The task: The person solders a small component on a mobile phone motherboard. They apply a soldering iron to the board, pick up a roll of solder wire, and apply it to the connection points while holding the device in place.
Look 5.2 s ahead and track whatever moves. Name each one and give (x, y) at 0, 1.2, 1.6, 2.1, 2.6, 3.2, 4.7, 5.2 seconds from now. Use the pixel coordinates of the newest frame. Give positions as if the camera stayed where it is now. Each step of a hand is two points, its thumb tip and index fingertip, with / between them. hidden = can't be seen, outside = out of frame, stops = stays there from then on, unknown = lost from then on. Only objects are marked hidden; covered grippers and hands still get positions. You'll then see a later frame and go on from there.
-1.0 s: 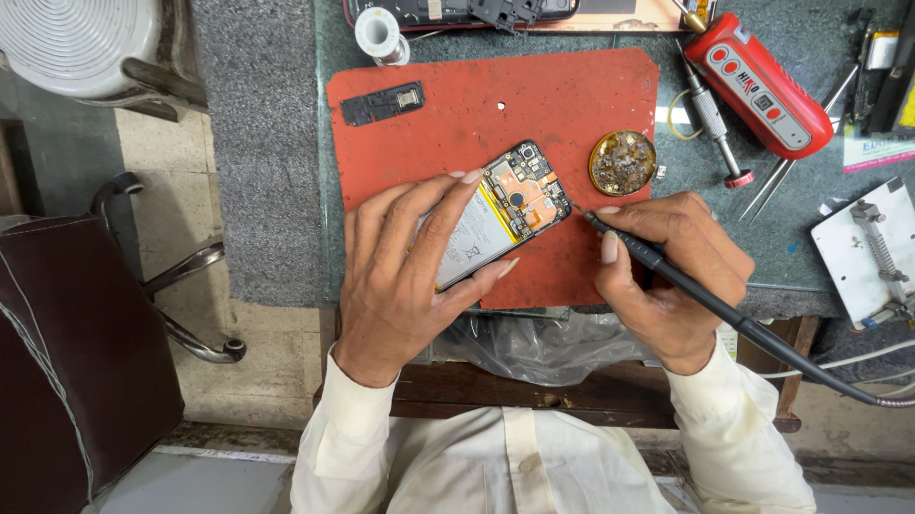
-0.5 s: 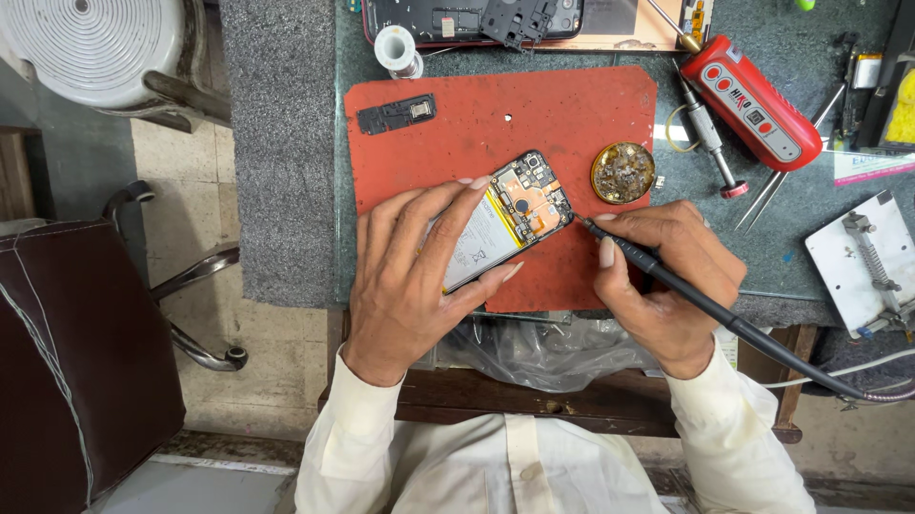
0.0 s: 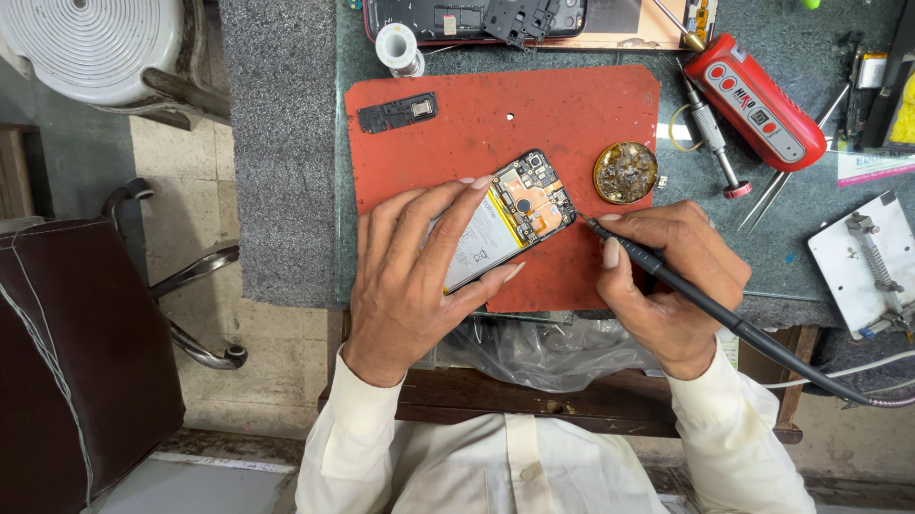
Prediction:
black soldering iron: (695, 294) (736, 293) (715, 293) (658, 313) (639, 321) (657, 319) (640, 344) (635, 358)
left hand: (512, 268)/(478, 183) (511, 265)/(477, 182) (511, 257)/(474, 180) (509, 248)/(458, 177) stops
right hand: (611, 239)/(621, 225) (687, 231)/(687, 208) (663, 233)/(664, 223) (615, 260)/(620, 246) (602, 267)/(613, 252) (630, 262)/(631, 269) (608, 300)/(610, 291) (606, 319)/(598, 304)

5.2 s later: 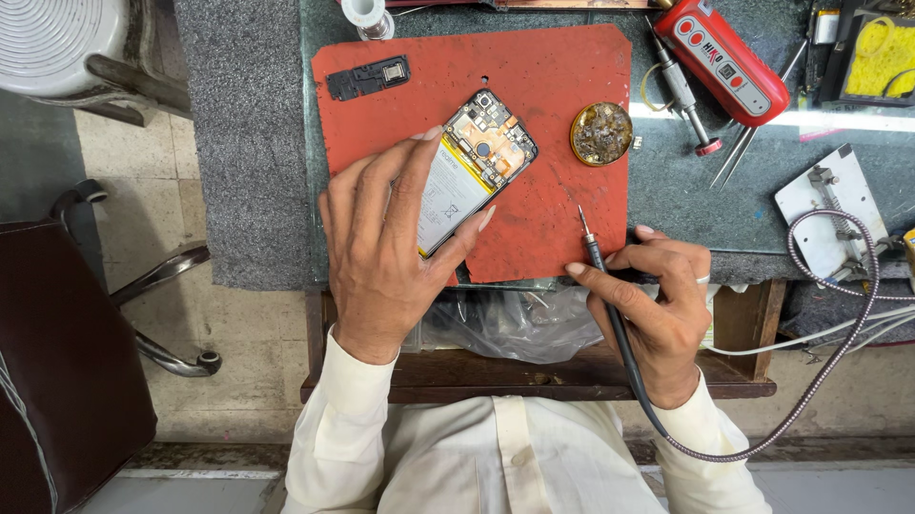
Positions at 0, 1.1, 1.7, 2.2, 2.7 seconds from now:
black soldering iron: (615, 317) (678, 297) (711, 234) (687, 233) (684, 237)
right hand: (585, 284)/(576, 266) (651, 257)/(663, 227) (636, 173)/(645, 163) (622, 168)/(628, 147) (623, 168)/(630, 149)

